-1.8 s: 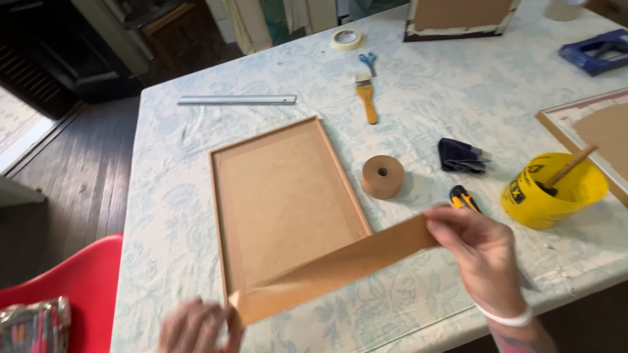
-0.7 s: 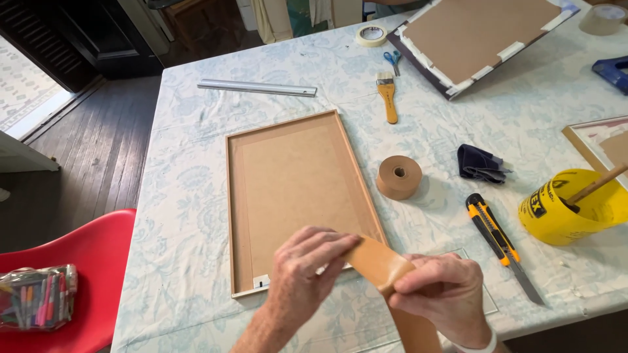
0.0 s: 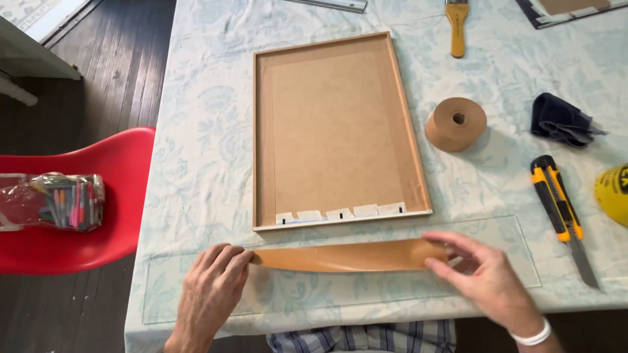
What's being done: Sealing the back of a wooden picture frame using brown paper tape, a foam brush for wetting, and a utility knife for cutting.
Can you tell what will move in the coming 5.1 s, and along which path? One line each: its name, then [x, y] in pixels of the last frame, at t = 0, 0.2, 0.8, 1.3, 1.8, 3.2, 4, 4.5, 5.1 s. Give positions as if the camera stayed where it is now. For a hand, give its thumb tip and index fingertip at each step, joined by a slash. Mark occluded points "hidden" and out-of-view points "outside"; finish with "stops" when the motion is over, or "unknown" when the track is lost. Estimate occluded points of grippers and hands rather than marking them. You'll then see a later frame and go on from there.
strip of brown paper tape: [348, 257] [347, 256] [450, 248] hidden hidden hidden [436, 262] [394, 268] [347, 274]
black foam brush with wooden handle: outside outside outside outside outside outside [483, 261] [459, 248] [472, 231]
yellow plastic container: [614, 193] [614, 193] [614, 193] outside [622, 202] outside [619, 191] stops
left hand: [247, 261]/[250, 252] [273, 254]/[283, 241] outside outside outside outside outside [504, 256]/[492, 254] [285, 288]/[283, 279]
right hand: [432, 269]/[424, 236] [419, 265]/[413, 238] outside outside outside outside [419, 279]/[461, 287] [409, 297]/[427, 303] [420, 252]/[447, 245]

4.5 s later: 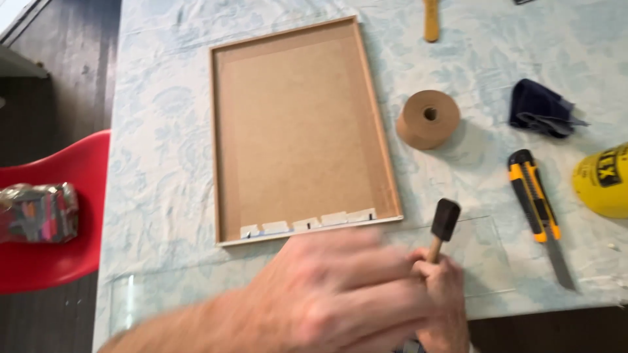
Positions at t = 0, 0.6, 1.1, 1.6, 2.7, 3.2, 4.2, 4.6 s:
strip of brown paper tape: [353, 291] [304, 299] [257, 318] [248, 341] [251, 304] [263, 294] [310, 280] [277, 281]
black foam brush with wooden handle: [435, 247] [435, 242] [346, 292] [253, 343] [309, 273] [298, 283] [480, 268] [313, 284]
left hand: [432, 330]/[427, 315] [249, 308]/[248, 298] [248, 293]/[241, 289] [251, 305]/[242, 283] [242, 292]/[241, 287] [243, 290]/[242, 286] [251, 291]/[256, 281] [247, 291]/[248, 281]
right hand: [385, 300]/[402, 306] [390, 260]/[416, 254] unknown

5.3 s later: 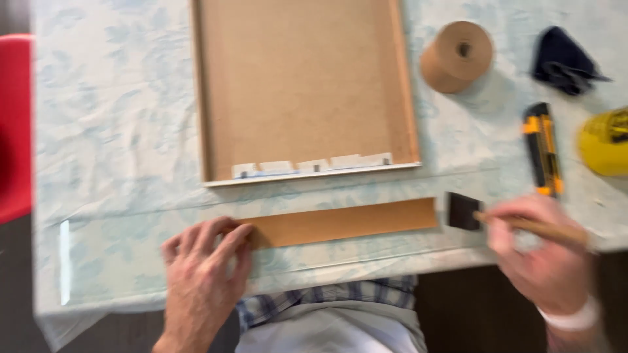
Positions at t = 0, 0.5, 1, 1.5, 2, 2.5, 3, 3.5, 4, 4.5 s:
strip of brown paper tape: [336, 223] [323, 223] [322, 218] [337, 223] [330, 221] [329, 223] [326, 222] [322, 227] [312, 232] [320, 231]
black foam brush with wooden handle: [510, 223] [366, 238] [327, 242] [488, 208] [462, 214] [472, 214] [433, 222] [437, 206] [183, 251] [215, 242]
left hand: [245, 240]/[253, 228] [237, 243]/[243, 228] [235, 241]/[238, 231] [239, 241]/[241, 230] [239, 239]/[241, 228] [245, 244]/[242, 233] [242, 242]/[242, 237] [338, 278]/[336, 255] [388, 272]/[346, 240] [385, 276]/[348, 237]
right hand: [489, 225]/[485, 222] [356, 244]/[349, 238] [324, 248]/[315, 241] [475, 207]/[473, 207] [449, 219]/[444, 212] [463, 220]/[453, 215] [423, 229]/[413, 225] [420, 211]/[409, 199] [183, 266]/[208, 245] [211, 260]/[228, 238]

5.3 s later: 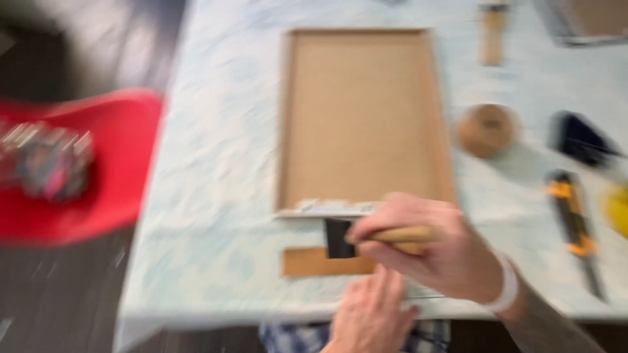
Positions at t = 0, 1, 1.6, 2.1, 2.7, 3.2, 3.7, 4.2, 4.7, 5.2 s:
strip of brown paper tape: [343, 265] [400, 253] [393, 254] [394, 240] [391, 209] [363, 208] [365, 210] stops
left hand: [413, 308]/[400, 285] [417, 260]/[404, 248] [398, 255]/[390, 248] [329, 262]/[316, 224] [287, 226]/[283, 196] [294, 207]/[294, 178] [293, 208]/[296, 179] stops
right hand: [373, 246]/[363, 235] [480, 287]/[524, 244] [469, 265]/[478, 252] [470, 230]/[471, 226] [489, 200]/[492, 195] [459, 216]/[461, 214] [464, 217]/[463, 215] [461, 217]/[464, 214] [461, 220]/[464, 215] [465, 223]/[464, 216]

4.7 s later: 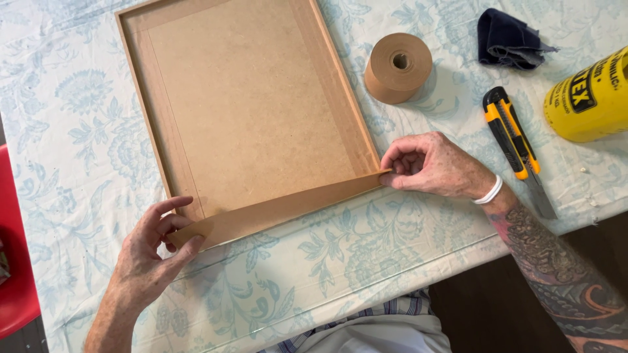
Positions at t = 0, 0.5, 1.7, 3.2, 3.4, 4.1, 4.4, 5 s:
strip of brown paper tape: [280, 210] [281, 211] [279, 208] [313, 195] [313, 196] [307, 200] [307, 203] [282, 214]
left hand: [197, 240]/[191, 202] [197, 240]/[192, 204] [195, 240]/[188, 202] [190, 243]/[188, 205] [191, 245]/[191, 205] [184, 255]/[166, 251] [177, 261]/[174, 261] [196, 259]/[188, 252]
right hand: [382, 184]/[383, 178] [387, 185]/[383, 179] [379, 173]/[389, 159] [420, 161]/[425, 134] [419, 164]/[425, 136] [420, 167]/[425, 139] [420, 167]/[426, 141] [381, 211]/[400, 220]

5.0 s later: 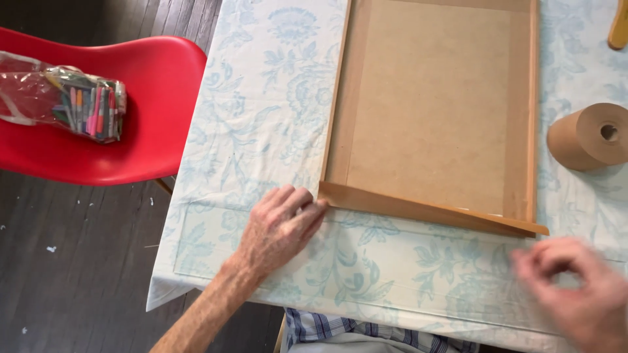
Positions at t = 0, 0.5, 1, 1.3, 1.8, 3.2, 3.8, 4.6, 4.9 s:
left hand: [323, 210]/[323, 201] [348, 208]/[356, 208] [362, 217]/[365, 212] [339, 210]/[338, 208] [321, 207]/[324, 197] [322, 133]/[317, 116] [328, 137]/[324, 117] [322, 129]/[316, 108] [327, 137]/[323, 114]
right hand: [515, 259]/[538, 278] [398, 224]/[396, 228] [392, 222]/[384, 224] [491, 241]/[484, 245] [534, 250]/[539, 252] [589, 159]/outside [562, 153]/[578, 130] [564, 154]/[555, 141] [554, 159]/[548, 143]

